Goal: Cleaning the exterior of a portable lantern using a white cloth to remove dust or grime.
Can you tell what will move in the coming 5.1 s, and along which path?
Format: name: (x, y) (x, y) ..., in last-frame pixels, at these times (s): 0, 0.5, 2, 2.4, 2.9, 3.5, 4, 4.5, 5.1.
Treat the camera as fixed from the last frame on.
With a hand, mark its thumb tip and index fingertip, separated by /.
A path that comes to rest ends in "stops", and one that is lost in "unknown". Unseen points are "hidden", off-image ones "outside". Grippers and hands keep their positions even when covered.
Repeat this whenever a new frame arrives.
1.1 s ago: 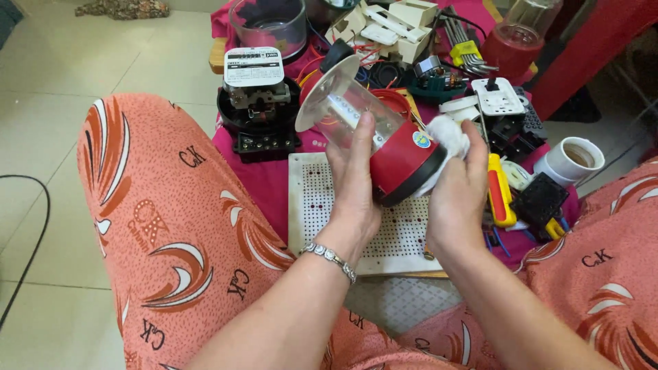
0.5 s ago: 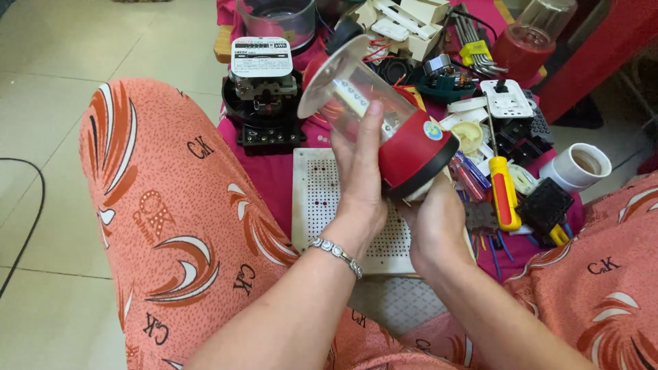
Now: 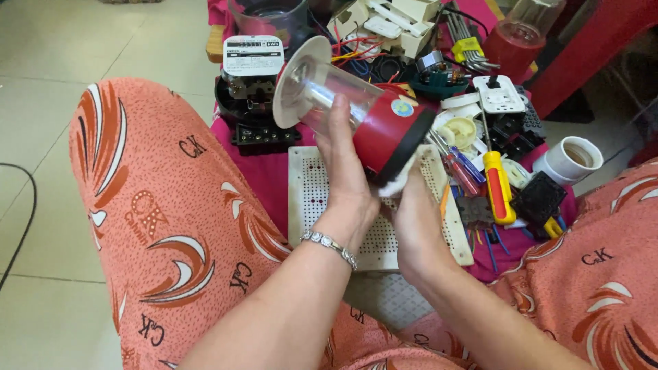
red and clear portable lantern: (356, 113) (350, 121) (402, 99) (361, 104) (352, 111) (347, 109) (347, 110) (362, 116) (365, 104)
white cloth: (398, 179) (411, 158) (452, 169) (442, 139) (421, 157) (394, 189) (400, 183) (436, 151) (436, 164)
left hand: (338, 86)/(325, 103) (328, 95)/(334, 112) (381, 91)/(357, 103) (326, 82)/(370, 97) (323, 83)/(361, 100) (318, 85)/(356, 100) (310, 87)/(356, 100) (316, 96)/(374, 106) (333, 102)/(372, 97)
right hand: (413, 148)/(400, 142) (432, 128)/(420, 133) (472, 133)/(436, 141) (444, 133)/(456, 117) (434, 143)/(431, 125) (400, 166)/(401, 169) (411, 160)/(407, 168) (455, 125)/(447, 131) (454, 134)/(439, 135)

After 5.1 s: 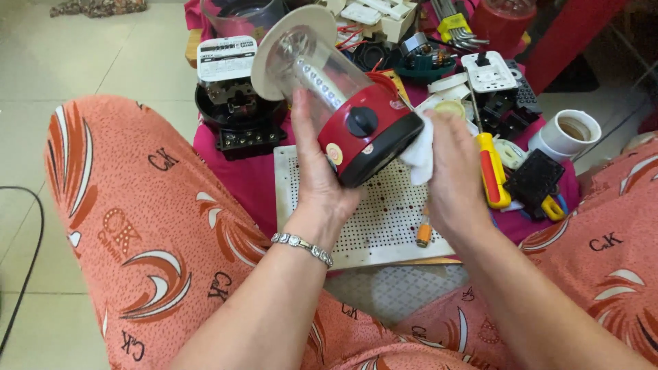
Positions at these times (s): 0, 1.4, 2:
red and clear portable lantern: (335, 96) (375, 112) (382, 119)
white cloth: (419, 151) (429, 154) (435, 147)
left hand: (298, 98)/(345, 87) (365, 109)/(362, 88) (364, 104)/(368, 103)
right hand: (434, 118)/(420, 120) (433, 112)/(401, 123) (428, 97)/(412, 117)

